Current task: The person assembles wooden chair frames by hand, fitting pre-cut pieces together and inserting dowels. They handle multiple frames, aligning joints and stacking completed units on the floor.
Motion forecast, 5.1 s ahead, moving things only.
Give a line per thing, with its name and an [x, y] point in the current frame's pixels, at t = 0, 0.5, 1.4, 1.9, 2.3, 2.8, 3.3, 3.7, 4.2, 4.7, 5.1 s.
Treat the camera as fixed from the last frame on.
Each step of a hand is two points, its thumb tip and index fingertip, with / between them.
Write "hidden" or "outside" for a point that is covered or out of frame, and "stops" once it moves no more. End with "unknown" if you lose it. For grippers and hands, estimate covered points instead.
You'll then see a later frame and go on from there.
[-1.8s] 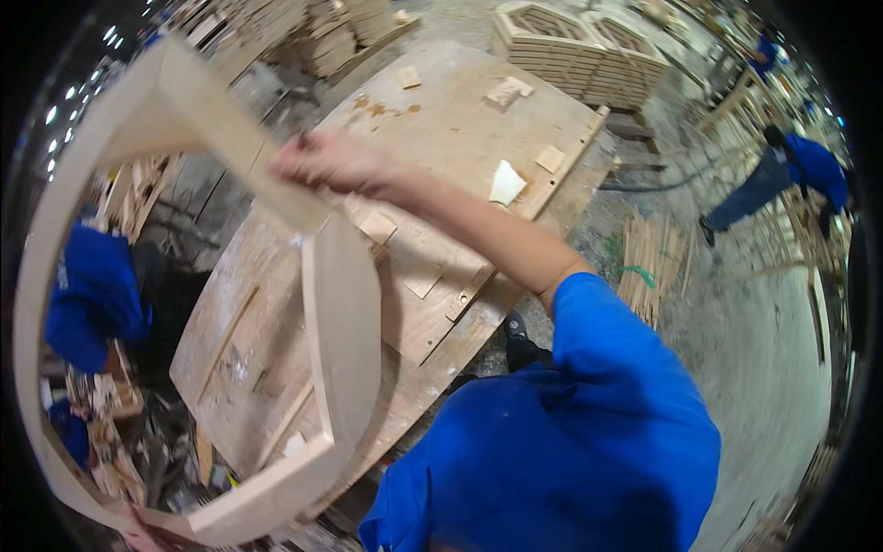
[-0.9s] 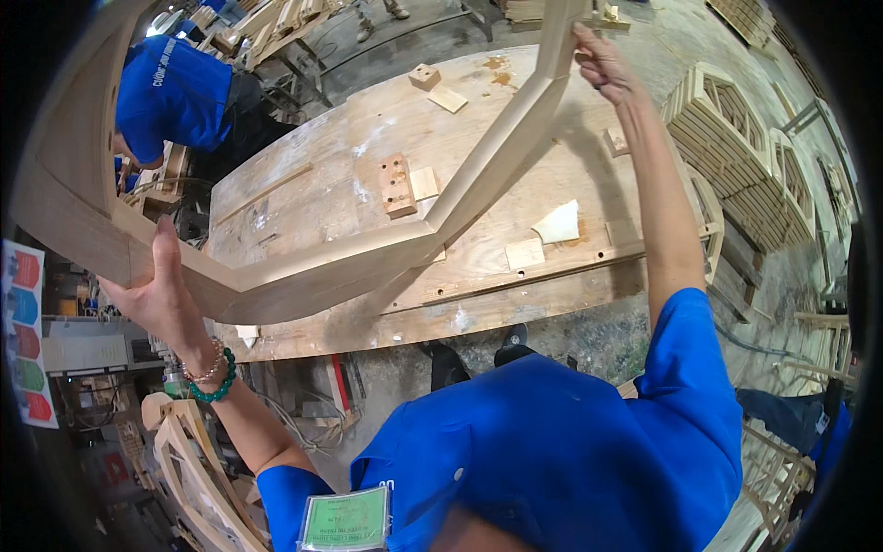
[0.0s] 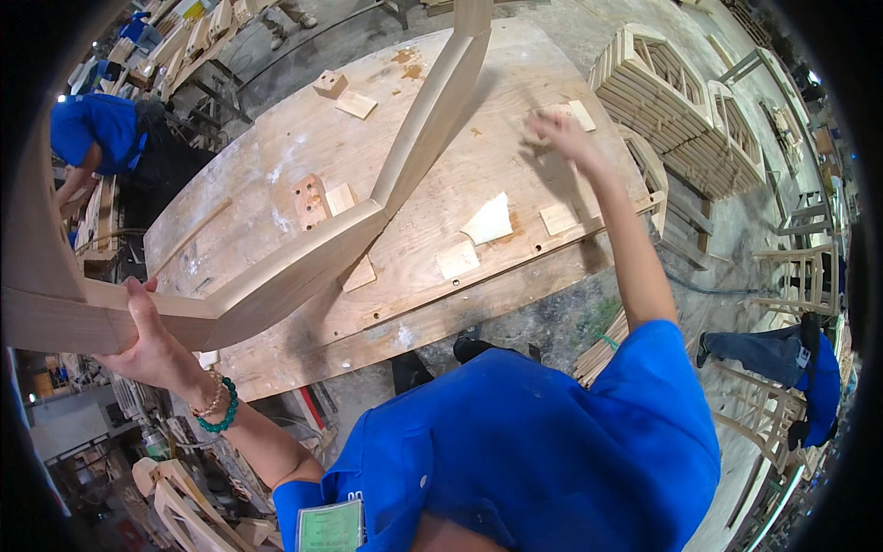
arched wooden chair seat frame: [241, 200] [241, 209] [222, 225] [231, 209] [235, 201] [236, 203] [235, 205] [223, 195] [182, 232] [179, 170] [233, 109]
white foam piece: [488, 221] [483, 228] [370, 208] [417, 200] [419, 198] [368, 195] [383, 185] [417, 221] [318, 385] hidden hidden
left hand: [131, 279]/[95, 293] [137, 272]/[96, 286] [154, 284]/[104, 314] [148, 275]/[102, 300] [147, 270]/[95, 297] [145, 265]/[90, 294] [149, 266]/[95, 288] [138, 239]/[81, 259] [178, 210]/[99, 234] [181, 186]/[115, 198] [142, 179]/[103, 187]
right hand: [527, 118]/[529, 118] [501, 226]/[497, 207] [394, 207]/[391, 202] [429, 195]/[428, 173] [423, 202]/[423, 190] [381, 197]/[389, 191] [390, 184]/[400, 180] [427, 221]/[430, 215] [337, 363]/[340, 348] [293, 342]/[299, 342] [435, 258]/[442, 284]

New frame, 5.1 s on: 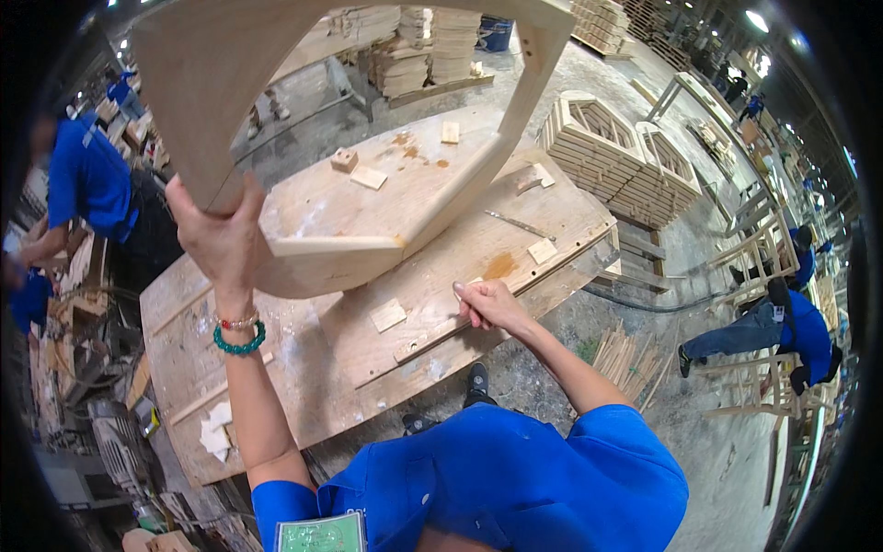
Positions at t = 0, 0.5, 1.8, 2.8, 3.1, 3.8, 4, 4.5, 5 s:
arched wooden chair seat frame: [352, 138] [349, 124] [359, 104] [365, 142] [365, 123] [425, 108] [428, 135] [452, 225] [450, 225]
left hand: [250, 172]/[202, 166] [236, 166]/[198, 165] [409, 249]/[405, 240] [247, 196]/[193, 191] [251, 180]/[200, 175] [321, 260]/[273, 253] [370, 222]/[333, 218] [380, 244]/[353, 245] [379, 234]/[363, 227]
right hand: [457, 288]/[461, 314] [602, 14]/[488, 3] outside [533, 122]/[512, 129] [522, 131]/[500, 142] [591, 62]/[603, 51] [571, 69]/[580, 58] [540, 155]/[537, 146] [527, 162]/[533, 152]

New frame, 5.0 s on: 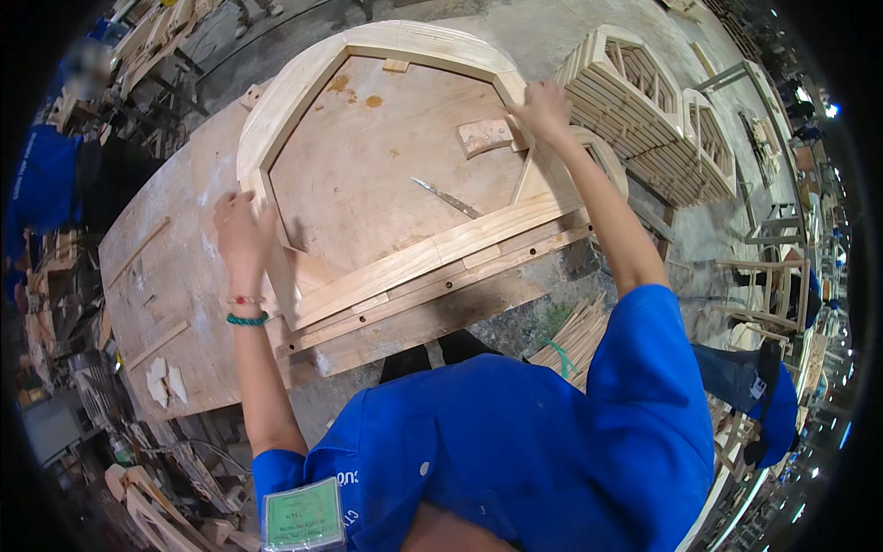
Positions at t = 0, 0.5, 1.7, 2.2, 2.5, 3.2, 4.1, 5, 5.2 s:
arched wooden chair seat frame: [403, 166] [389, 176] stops
slim metal knife: [448, 199] [440, 197] [553, 154] [546, 149] [550, 153] [533, 97] [347, 64] [405, 82] [529, 91]
left hand: [270, 207]/[254, 197] [455, 266]/[442, 232] [462, 283]/[431, 257] [456, 290]/[432, 257] [455, 285]/[431, 247] [462, 290]/[429, 253] stops
right hand: [508, 107]/[523, 94] [464, 206]/[471, 200] [547, 112]/[543, 122] [549, 112]/[545, 120] [556, 118]/[548, 123] [543, 116]/[538, 108] [367, 67]/[363, 64] [419, 94]/[410, 89] [539, 116]/[533, 107]

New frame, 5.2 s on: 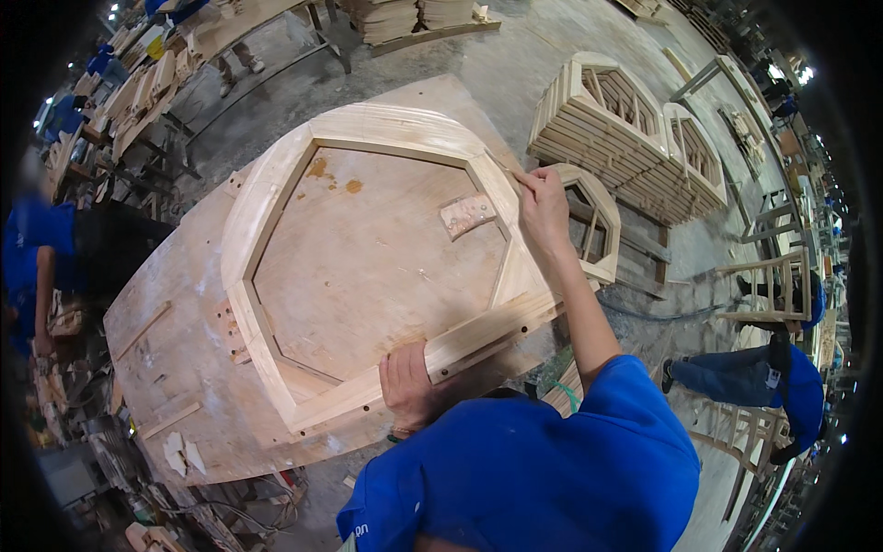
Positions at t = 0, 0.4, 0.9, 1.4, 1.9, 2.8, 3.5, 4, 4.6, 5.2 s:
arched wooden chair seat frame: [379, 255] [379, 255] [379, 255] [379, 255] [379, 255] [373, 241] [392, 245] [486, 142] [703, 260] [658, 275]
slim metal knife: [504, 166] [497, 170] [565, 214] [573, 307] [538, 249] [494, 193] [509, 172] [696, 160] [772, 369] [727, 310]
left hand: [463, 368]/[419, 345] [460, 367]/[417, 344] [460, 367]/[415, 341] [460, 365]/[417, 340] [460, 367]/[423, 340] [272, 352]/[266, 374] [277, 295]/[274, 303] [303, 195]/[280, 182] [693, 229]/[684, 212] [646, 224]/[639, 217]
right hand: [518, 184]/[512, 174] [513, 184]/[506, 176] [583, 230]/[575, 221] [597, 328]/[593, 313] [550, 250]/[558, 228] [500, 203]/[521, 191] [511, 196]/[524, 190] [685, 183]/[688, 180] [767, 357]/[770, 357] [723, 313]/[723, 316]

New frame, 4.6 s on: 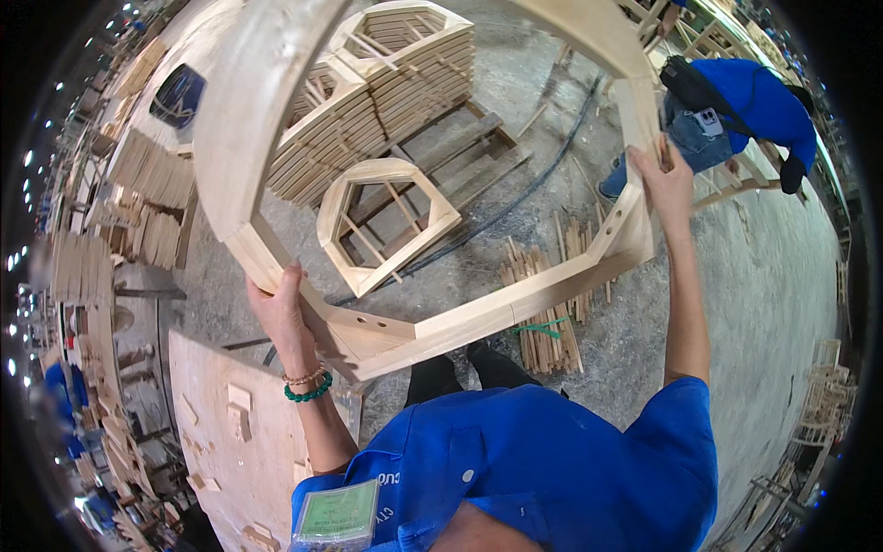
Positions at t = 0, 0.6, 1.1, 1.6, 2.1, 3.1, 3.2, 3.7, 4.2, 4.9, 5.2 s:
arched wooden chair seat frame: [428, 166] [464, 169] [488, 177] [492, 164] [487, 163] [484, 162] [481, 161] [474, 155] stops
slim metal knife: [664, 149] [562, 124] [553, 132] [542, 124] [542, 129] [538, 130] [533, 127] [524, 123] [526, 126] stops
left hand: [289, 265]/[275, 260] [365, 204]/[359, 202] [418, 199]/[413, 202] [452, 187]/[445, 192] [453, 186]/[445, 190] [451, 187]/[444, 192] [450, 183]/[443, 190] [443, 182]/[429, 186] stops
right hand: [633, 150]/[646, 135] [557, 136]/[566, 132] [548, 137]/[556, 136] [537, 127]/[540, 124] [536, 133]/[540, 128] [530, 132]/[534, 128] [527, 130]/[532, 126] [518, 128]/[522, 122] stops

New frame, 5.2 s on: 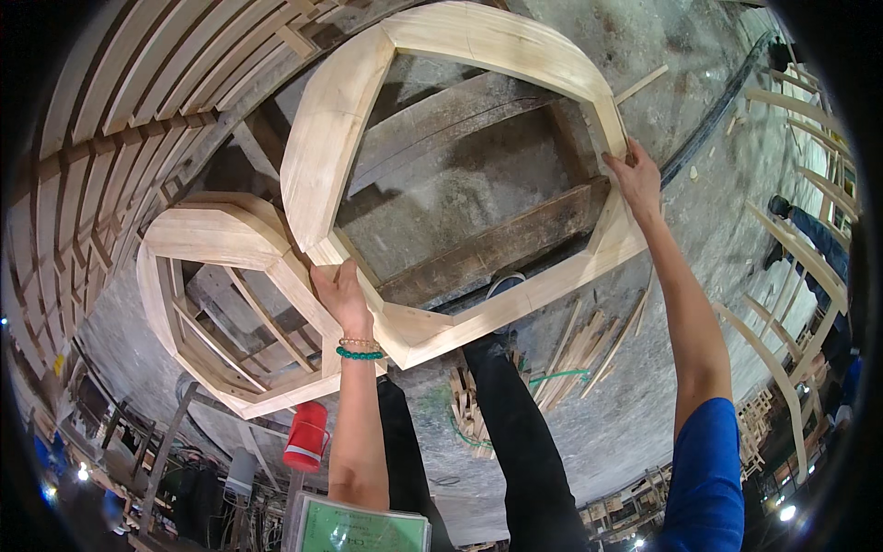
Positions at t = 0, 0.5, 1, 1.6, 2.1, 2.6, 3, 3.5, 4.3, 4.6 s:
arched wooden chair seat frame: [459, 179] [461, 171] [460, 200] [446, 188] stops
slim metal knife: [628, 149] [621, 121] hidden hidden [527, 365] [528, 372] hidden hidden hidden hidden
thin wooden stick: hidden hidden hidden [517, 404] [517, 404] [512, 396] [536, 407] [545, 420] [483, 472] [469, 457]
left hand: [348, 255]/[335, 254] [359, 242]/[333, 243] [350, 236]/[310, 236] [329, 437]/[332, 431] [342, 453]/[344, 447] [359, 455]/[361, 447] [448, 443]/[450, 430] [473, 432]/[473, 419] [471, 436]/[472, 424] [456, 429]/[457, 420]
right hand: [607, 148]/[618, 130] [600, 123]/[617, 107] [605, 137]/[624, 114] [594, 414]/[585, 417] [515, 379]/[525, 375] [524, 377]/[533, 372] [553, 391]/[559, 385] [576, 414]/[579, 409] [484, 514]/[479, 514] [449, 495]/[441, 496]

